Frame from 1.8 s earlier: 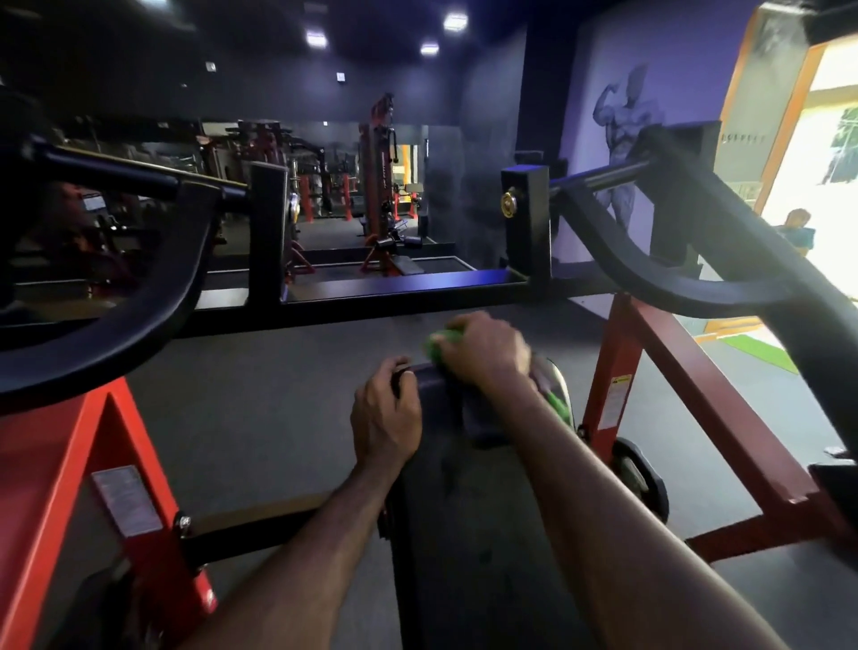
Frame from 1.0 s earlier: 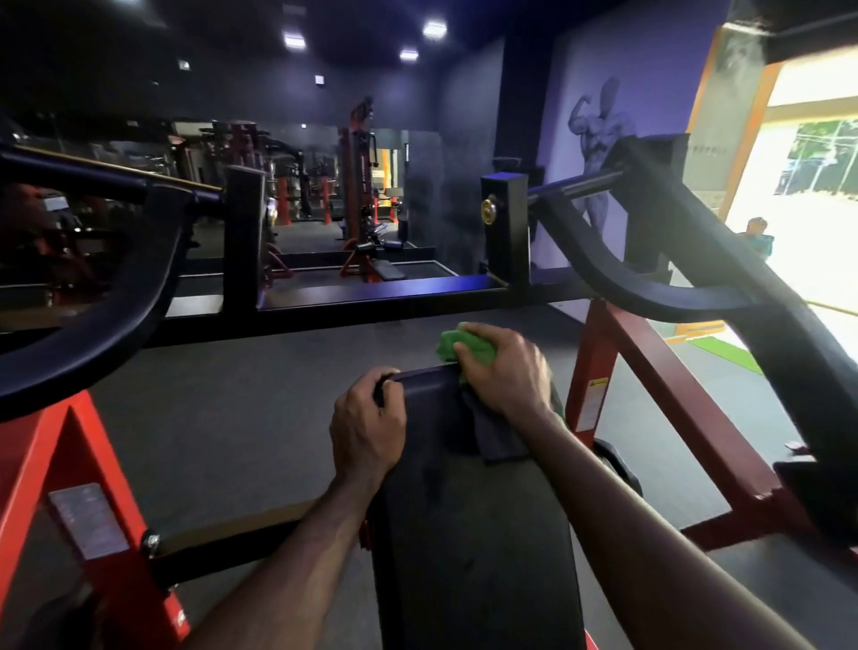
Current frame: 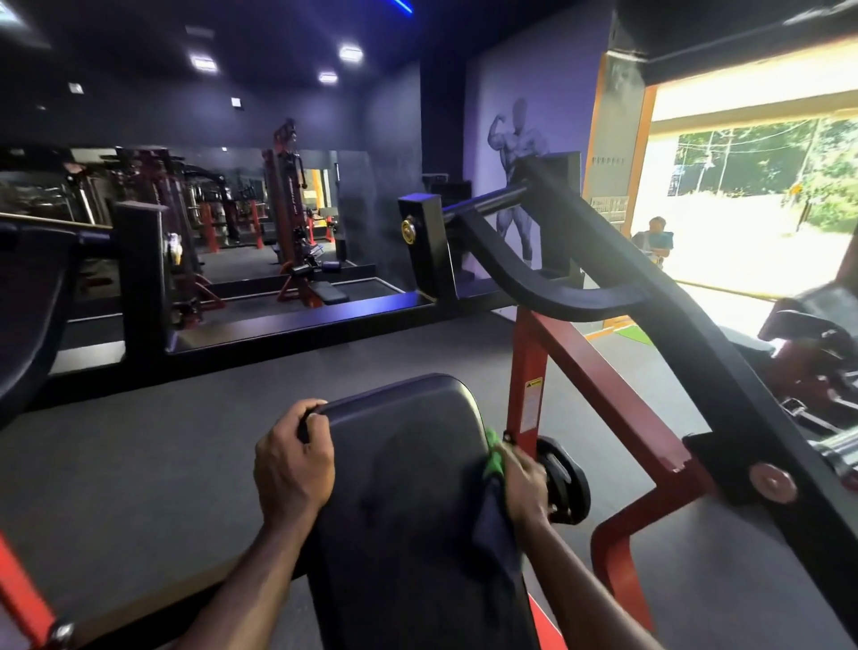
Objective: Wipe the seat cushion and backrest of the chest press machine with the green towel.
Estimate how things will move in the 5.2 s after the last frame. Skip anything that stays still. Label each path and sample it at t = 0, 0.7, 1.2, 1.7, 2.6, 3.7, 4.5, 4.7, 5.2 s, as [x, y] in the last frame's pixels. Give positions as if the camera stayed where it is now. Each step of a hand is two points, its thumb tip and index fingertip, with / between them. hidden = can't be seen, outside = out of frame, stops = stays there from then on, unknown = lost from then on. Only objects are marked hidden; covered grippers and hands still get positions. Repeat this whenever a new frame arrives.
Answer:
green towel with dark backing: [496, 482] [453, 401] [380, 408] [328, 484] [313, 473] [357, 509] [415, 565] [462, 560] outside
left hand: [311, 418]/[325, 402] [314, 412]/[329, 398] [279, 447]/[311, 449] [310, 587]/[332, 580] [302, 586]/[326, 590] [295, 586]/[323, 591] [280, 584]/[318, 599] [282, 579]/[318, 593] [282, 588]/[309, 591]
right hand: [496, 439]/[490, 444] [438, 382]/[456, 345] [358, 380]/[362, 343] [275, 571]/[263, 560] [253, 510]/[241, 485] [369, 525]/[317, 508] [405, 602]/[407, 529] [450, 578]/[482, 521] outside/[413, 621]

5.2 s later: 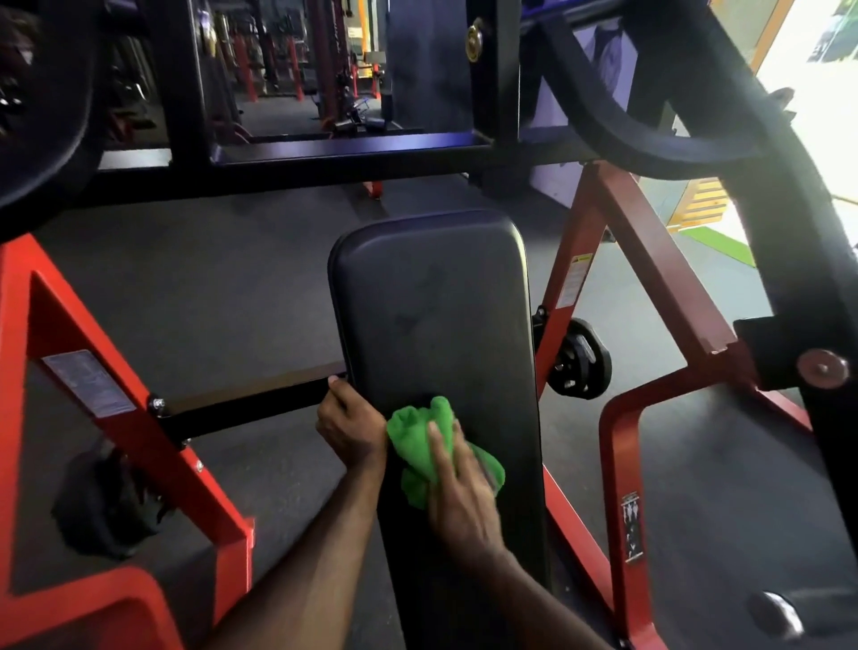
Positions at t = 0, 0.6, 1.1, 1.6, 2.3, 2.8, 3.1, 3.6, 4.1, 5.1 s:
green towel with dark backing: [432, 449] [463, 425] [520, 417] [540, 399] [541, 429] [496, 391] [437, 476] [437, 446] [444, 461] [467, 381]
left hand: [328, 379]/[351, 389] [327, 380]/[354, 394] [343, 365]/[364, 381] [348, 363]/[367, 384] [347, 362]/[370, 381] [348, 357]/[370, 381] [350, 360]/[368, 378] [347, 358]/[363, 375] [350, 361]/[367, 383] [346, 364]/[364, 393]
right hand: [433, 477]/[439, 421] [452, 451]/[486, 401] [500, 429]/[553, 396] [535, 409]/[577, 384] [551, 419]/[573, 407] [492, 413]/[519, 366] [441, 506]/[423, 464] [447, 482]/[447, 432] [459, 479]/[463, 426] [456, 415]/[465, 353]

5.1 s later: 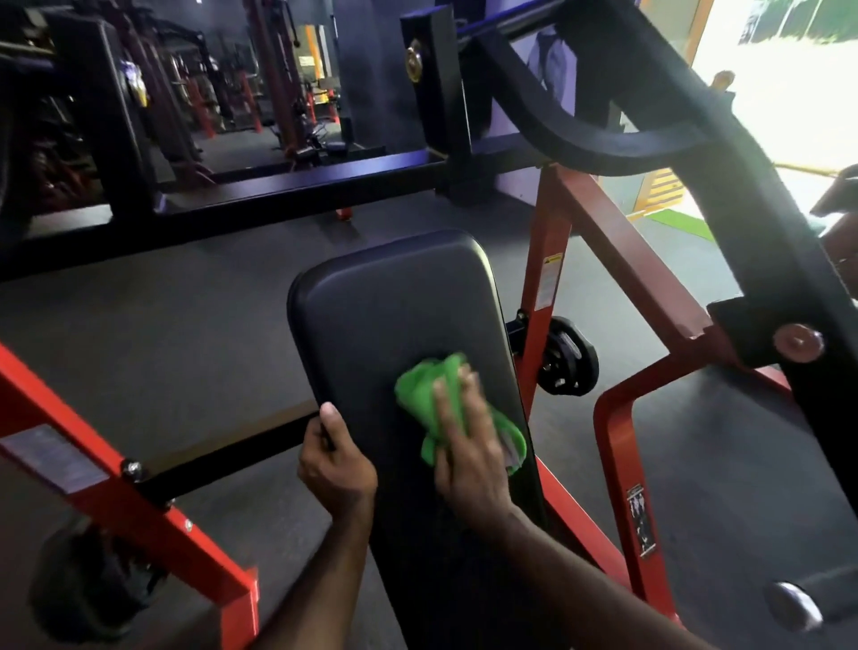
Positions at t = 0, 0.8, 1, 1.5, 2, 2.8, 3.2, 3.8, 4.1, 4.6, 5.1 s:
green towel with dark backing: [449, 409] [493, 494] [502, 487] [529, 503] [531, 471] [550, 551] [558, 557] [541, 531] [541, 527] [525, 529] [501, 549]
left hand: [319, 409]/[344, 435] [354, 397]/[300, 381] [394, 384]/[373, 325] [529, 405]/[522, 366] [531, 404]/[500, 382] [556, 455]/[518, 434] [565, 469]/[527, 435] [564, 470]/[529, 444] [563, 465]/[527, 440] [557, 456]/[525, 440] [506, 417]/[525, 357]
right hand: [443, 444]/[443, 380] [496, 526]/[530, 460] [511, 517]/[532, 450] [523, 507]/[586, 505] [554, 456]/[560, 451] [561, 546]/[570, 534] [571, 548]/[572, 542] [546, 530]/[559, 504] [557, 520]/[566, 500] [510, 527]/[553, 495] [489, 552]/[546, 527]

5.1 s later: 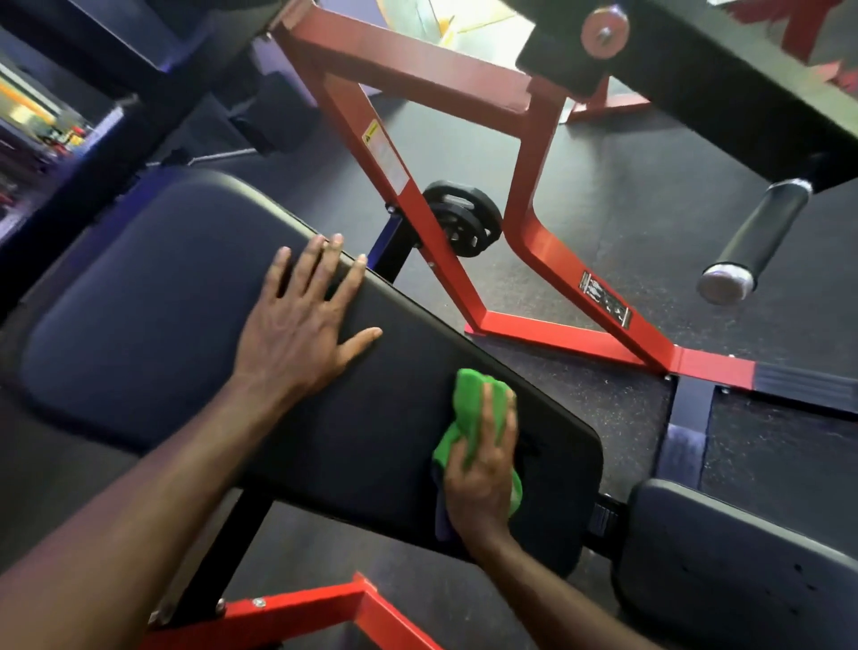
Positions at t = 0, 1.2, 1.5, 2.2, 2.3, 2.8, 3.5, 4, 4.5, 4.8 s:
green towel with dark backing: [473, 432] [462, 451] [485, 441] [488, 445] [521, 442] [530, 460] [567, 420] [561, 398] [575, 410] [600, 447]
left hand: [379, 323]/[355, 251] [375, 320]/[348, 254] [378, 320]/[351, 251] [447, 421]/[457, 368] [458, 423]/[462, 370] [445, 403]/[458, 367] [516, 398]/[497, 366] [535, 398]/[510, 366] [534, 401]/[507, 373] [537, 400]/[508, 373]
right hand: [467, 441]/[495, 383] [442, 450]/[480, 404] [479, 454]/[506, 404] [483, 472]/[494, 414] [512, 463]/[537, 413] [516, 481]/[545, 435] [563, 434]/[584, 396] [567, 400]/[567, 378] [580, 406]/[579, 391] [607, 427]/[604, 430]

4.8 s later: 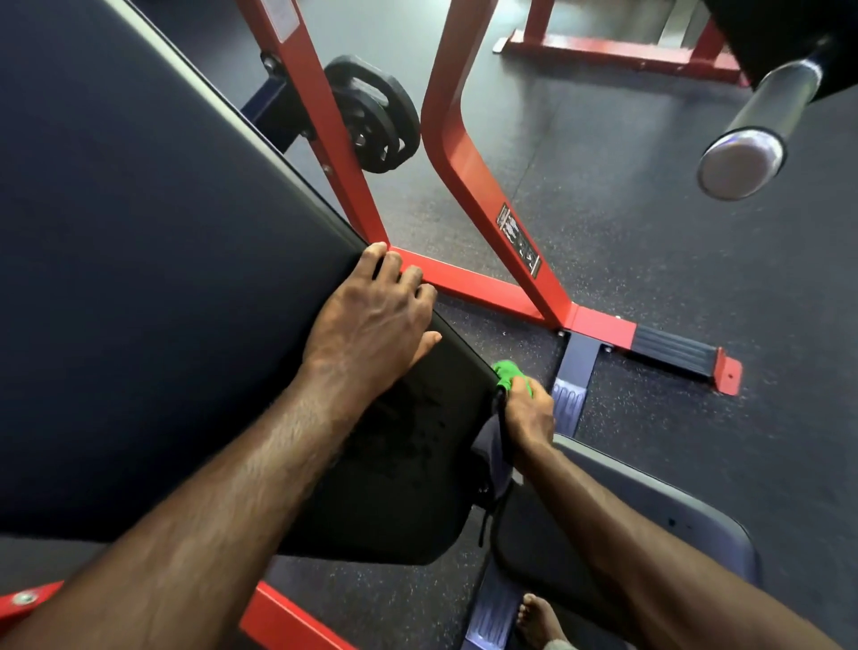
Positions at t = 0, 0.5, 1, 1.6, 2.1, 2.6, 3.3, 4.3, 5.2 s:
green towel with dark backing: [501, 399] [504, 412] [476, 485] [493, 456] [477, 364] [494, 359] [427, 356] [366, 449] [472, 430]
left hand: [441, 331]/[405, 292] [434, 332]/[401, 290] [437, 332]/[400, 290] [434, 337]/[399, 293] [438, 338]/[404, 298] [442, 330]/[409, 289] [350, 273]/[323, 183] [324, 255]/[296, 175] [326, 256]/[301, 178]
right hand: [513, 377]/[507, 380] [518, 393]/[513, 395] [496, 458]/[491, 459] [503, 439]/[504, 440] [475, 376]/[497, 336] [487, 370]/[517, 334] [396, 376]/[445, 321] [345, 495]/[386, 424] [450, 455]/[500, 412]

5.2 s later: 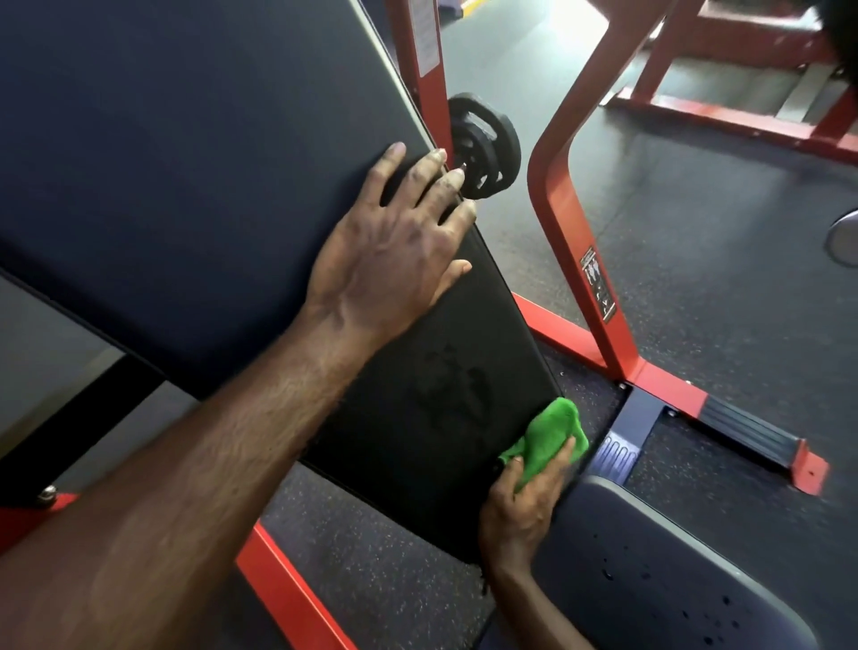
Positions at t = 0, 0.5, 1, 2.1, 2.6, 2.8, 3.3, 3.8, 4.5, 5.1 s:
green towel with dark backing: [544, 442] [512, 401] [512, 381] [526, 303] [543, 315] [510, 295] [549, 322] [515, 316] [512, 385] [480, 438]
left hand: [468, 253]/[464, 186] [468, 254]/[464, 188] [467, 253]/[463, 189] [467, 255]/[465, 194] [465, 256]/[466, 196] [467, 254]/[468, 193] [465, 250]/[466, 187] [471, 249]/[472, 187] [474, 278]/[478, 209] [366, 353]/[382, 275]
right hand: [521, 459]/[574, 432] [486, 431]/[543, 390] [492, 409]/[548, 367] [516, 335]/[557, 286] [522, 338]/[567, 304] [495, 331]/[541, 272] [529, 338]/[578, 313] [495, 362]/[540, 299] [475, 424]/[538, 379] [444, 461]/[510, 419]

